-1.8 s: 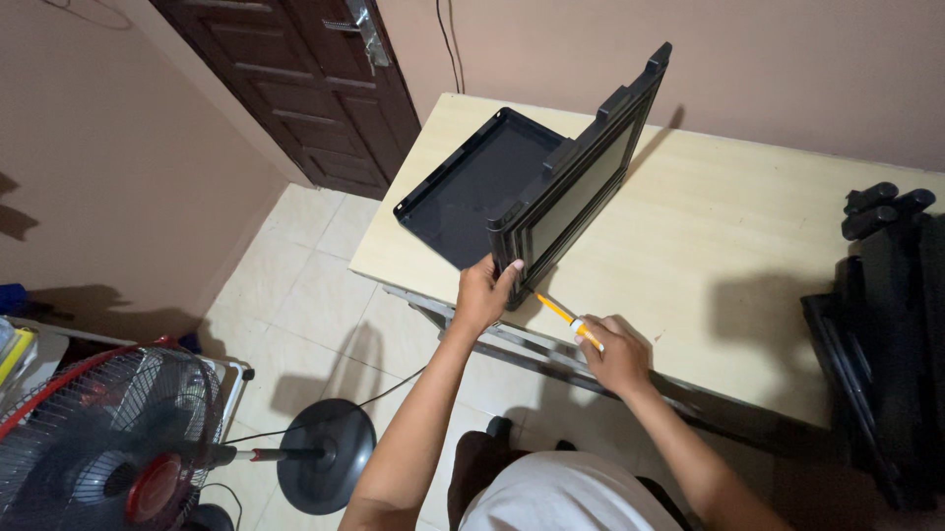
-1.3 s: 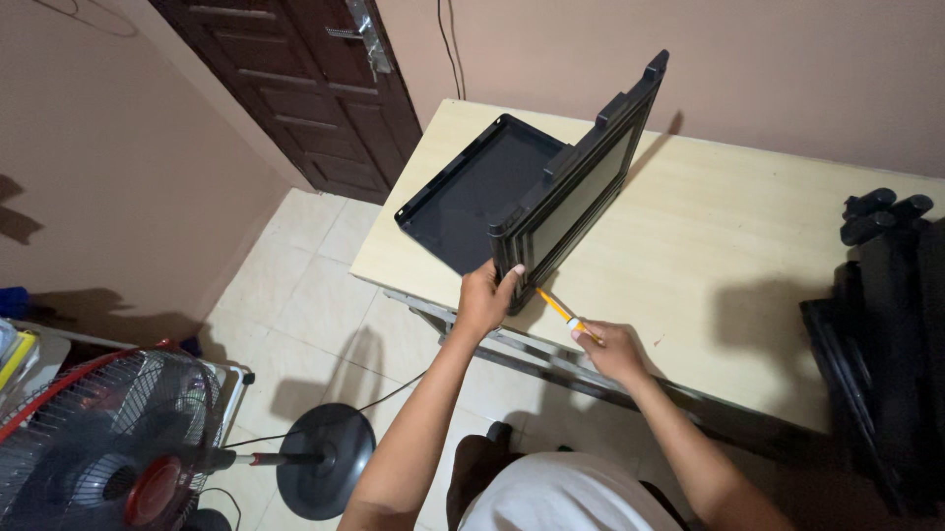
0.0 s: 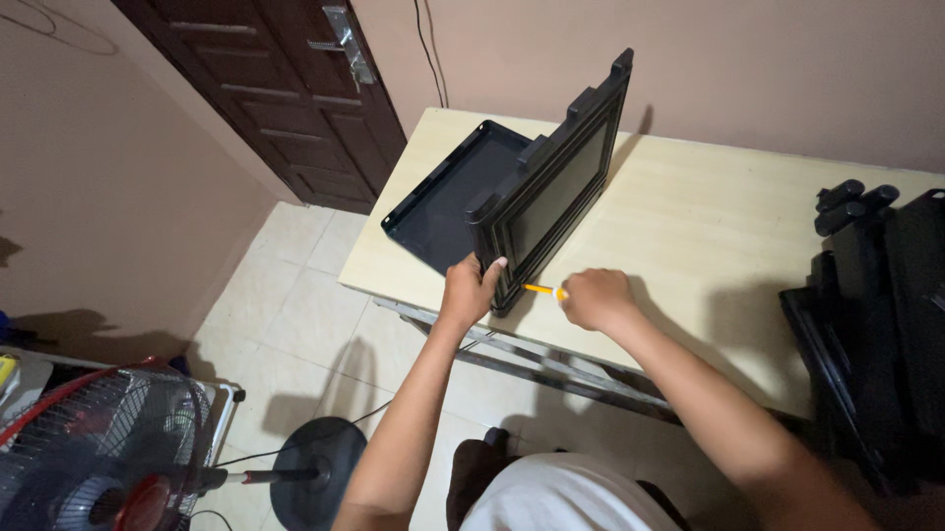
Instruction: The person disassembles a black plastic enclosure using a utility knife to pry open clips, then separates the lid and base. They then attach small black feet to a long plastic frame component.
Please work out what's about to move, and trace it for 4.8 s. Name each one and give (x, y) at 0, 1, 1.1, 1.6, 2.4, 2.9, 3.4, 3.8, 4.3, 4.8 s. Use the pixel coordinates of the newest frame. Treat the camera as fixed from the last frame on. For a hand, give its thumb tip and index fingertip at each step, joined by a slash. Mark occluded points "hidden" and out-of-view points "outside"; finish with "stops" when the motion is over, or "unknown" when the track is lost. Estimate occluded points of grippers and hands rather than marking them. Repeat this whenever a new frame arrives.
black ribbed plastic panel: (555, 187) (561, 182) (560, 181) (545, 175) (539, 166) (543, 163) (549, 162) (514, 170) (665, 153) outside
yellow and white screwdriver: (555, 292) (575, 245) (574, 245) (619, 235) (599, 191) (620, 203) (612, 199) (620, 193) (670, 329) (669, 345)
left hand: (501, 258)/(494, 260) (505, 255)/(497, 255) (504, 253)/(499, 251) (496, 263)/(491, 262) (496, 258)/(492, 260) (495, 253)/(498, 250) (498, 256)/(498, 254) (468, 244)/(471, 240) (530, 221)/(539, 215) (856, 225)/(863, 230)
right hand: (567, 304)/(570, 298) (594, 262)/(597, 261) (594, 263)/(597, 261) (620, 256)/(631, 249) (624, 210)/(625, 208) (626, 220)/(627, 215) (617, 215)/(626, 212) (631, 208)/(636, 205) (664, 311)/(658, 310) (664, 361)/(658, 354)

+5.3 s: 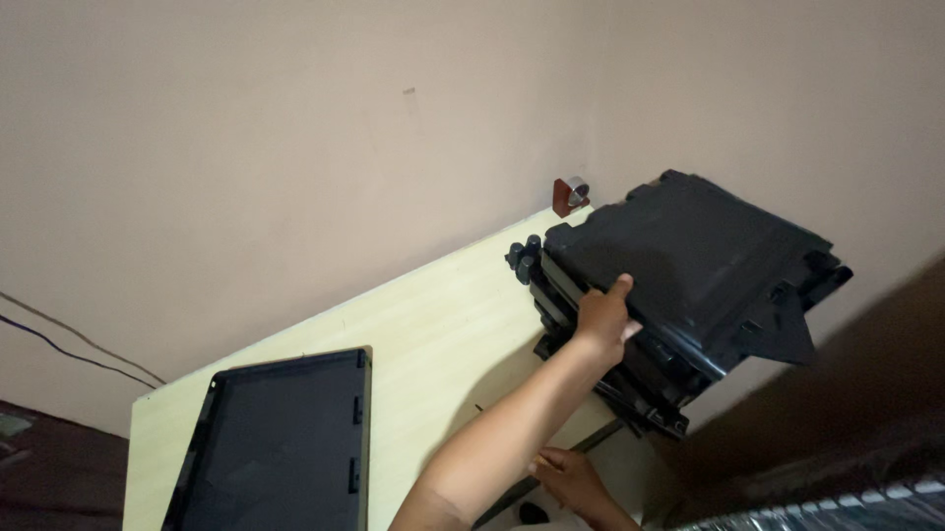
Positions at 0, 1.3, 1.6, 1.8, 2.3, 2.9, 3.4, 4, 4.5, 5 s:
black ribbed plastic panel: (694, 268) (592, 290) stops
black plastic tray base: (278, 450) (284, 463) (290, 457) (286, 465) (345, 442) (350, 444) (357, 436) (333, 387) (300, 408) (353, 408)
yellow and white screwdriver: (481, 410) (528, 417) (530, 383) (531, 369) (532, 359) (534, 367) stops
left hand: (628, 275)/(631, 284) (385, 480)/(359, 471) (397, 514)/(360, 512) (393, 518)/(373, 516) (466, 469)/(449, 473) (346, 498)/(309, 492) (290, 519)/(280, 524) (293, 512)/(268, 499) (275, 514)/(269, 504) (261, 523)/(233, 513)
right hand: (532, 460)/(525, 456) (543, 437)/(546, 420) (546, 400)/(550, 378) (548, 387)/(549, 364) (550, 371)/(555, 349) (530, 390)/(544, 364) (447, 436)/(452, 414) (459, 405)/(459, 377) (428, 433)/(439, 375) (449, 358)/(445, 334)

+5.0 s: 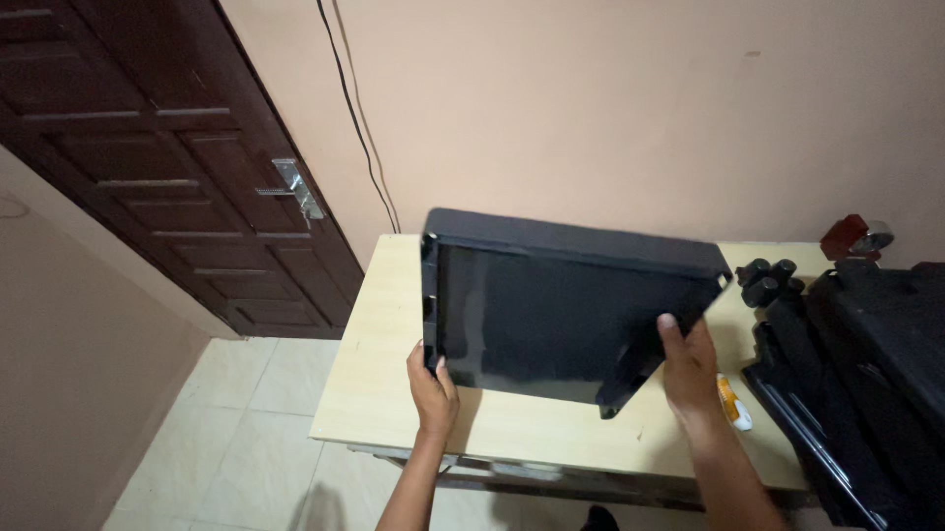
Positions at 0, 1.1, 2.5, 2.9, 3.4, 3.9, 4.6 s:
black plastic tray base: (561, 313) (518, 315) (497, 283) (493, 280) (482, 286) (495, 279) (494, 291)
left hand: (438, 360)/(424, 341) (419, 258)/(413, 261) (517, 404)/(507, 360) (514, 397)/(503, 367) (503, 401)/(491, 378) (513, 397)/(506, 376) (520, 414)/(497, 390)
right hand: (662, 318)/(662, 297) (601, 396)/(626, 342) (471, 327)/(513, 287) (475, 313)/(523, 285) (561, 347)/(578, 338) (636, 347)/(653, 346) (725, 270)/(761, 263)

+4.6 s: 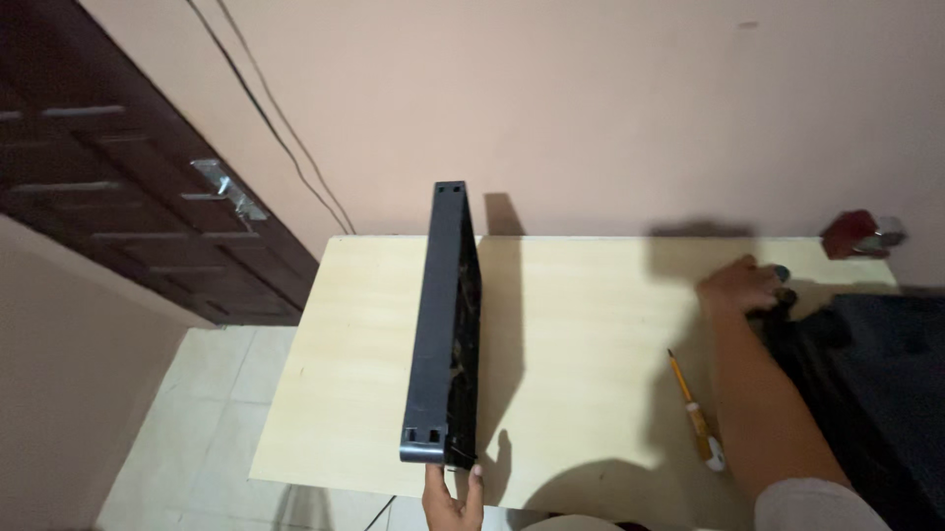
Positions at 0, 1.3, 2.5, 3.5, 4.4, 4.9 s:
black plastic tray base: (443, 327) (460, 318) stops
small black plastic foot: (771, 280) (518, 484) (318, 389) (341, 380) stops
small black plastic foot: hidden hidden hidden hidden (355, 388) (329, 411)
left hand: (474, 466)/(449, 437) (427, 530)/(419, 486) (338, 386)/(297, 379) (397, 461)/(350, 456) (377, 436)/(312, 386) (344, 422)/(305, 407)
right hand: (713, 278)/(753, 270) (512, 474)/(528, 464) (582, 419)/(587, 410) (720, 275)/(749, 269) (339, 426)/(321, 373) (365, 443)/(349, 376)

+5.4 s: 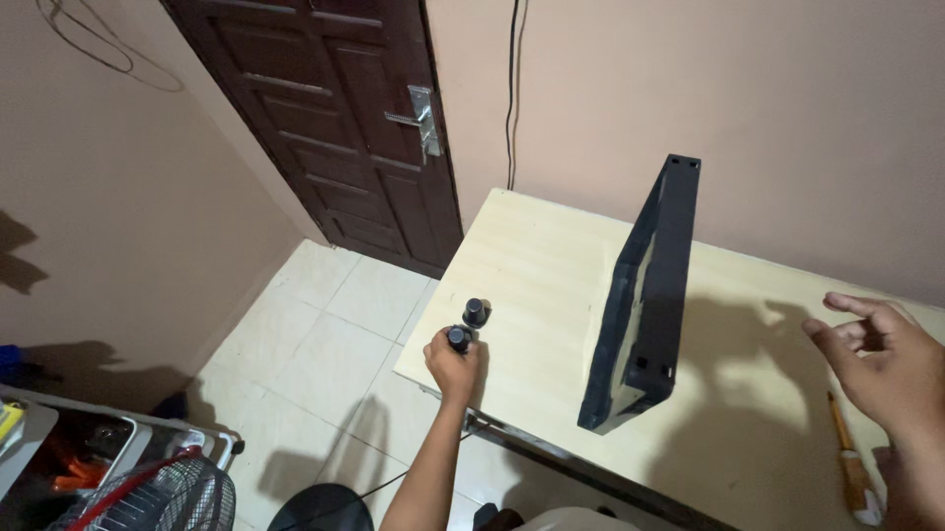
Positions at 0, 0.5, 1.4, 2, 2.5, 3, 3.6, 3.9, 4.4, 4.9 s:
small black plastic foot: hidden hidden hidden (848, 341) (692, 293) (551, 359) (511, 321) (510, 312) stops
left hand: (472, 346)/(454, 331) (475, 344)/(450, 323) (499, 384)/(437, 377) (510, 369)/(443, 363) (582, 360)/(545, 303) (562, 378)/(541, 342) (520, 331)/(503, 317) (519, 322)/(499, 309) (530, 371)/(502, 352) (565, 415)/(539, 385)
right hand: (816, 325)/(836, 306) (855, 330)/(882, 320) outside (864, 321)/(877, 337) (714, 307)/(714, 276) (600, 386)/(612, 342) (790, 354)/(804, 337) (819, 355)/(831, 344) (865, 312)/(930, 315) (888, 323)/(932, 327)

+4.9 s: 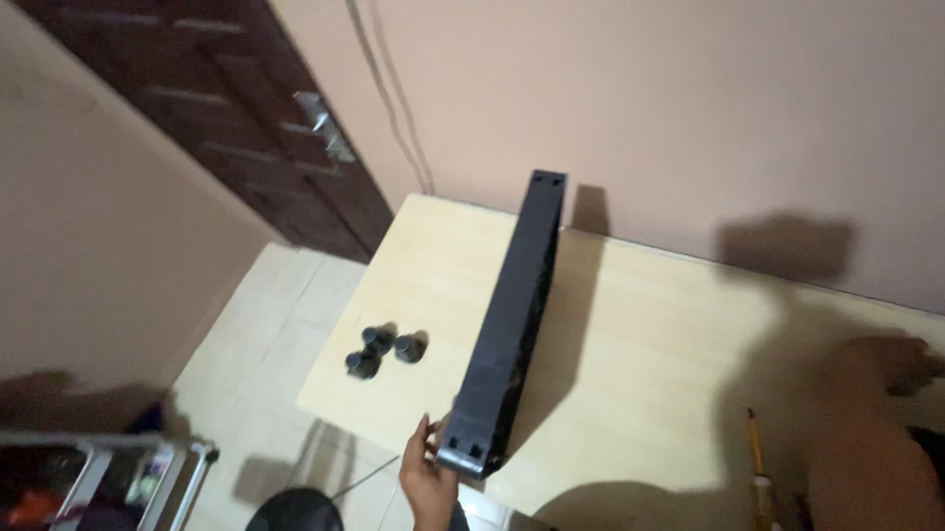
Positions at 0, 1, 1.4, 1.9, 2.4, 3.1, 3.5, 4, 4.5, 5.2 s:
black plastic tray base: (506, 324) (506, 324) (506, 324) (506, 324) (506, 324) (506, 324) (498, 302) (501, 300) stops
small black plastic foot: (916, 372) (514, 403) (481, 428) (485, 419) (479, 426) (502, 426) (568, 394) (535, 414) stops
left hand: (450, 446)/(422, 416) (445, 479)/(417, 404) (442, 476)/(430, 399) (411, 457)/(417, 396) (423, 463)/(417, 450) (421, 452)/(437, 453) (439, 444)/(430, 401) (442, 437)/(436, 394) (443, 434)/(437, 391) (459, 446)/(435, 388)
right hand: (796, 305)/(840, 306) (542, 426)/(534, 386) (491, 463)/(499, 427) (510, 449)/(519, 398) (491, 467)/(496, 426) (529, 444)/(531, 410) (590, 407)/(583, 396) (550, 429)/(547, 406) (541, 434)/(540, 408) (541, 433)/(542, 399)

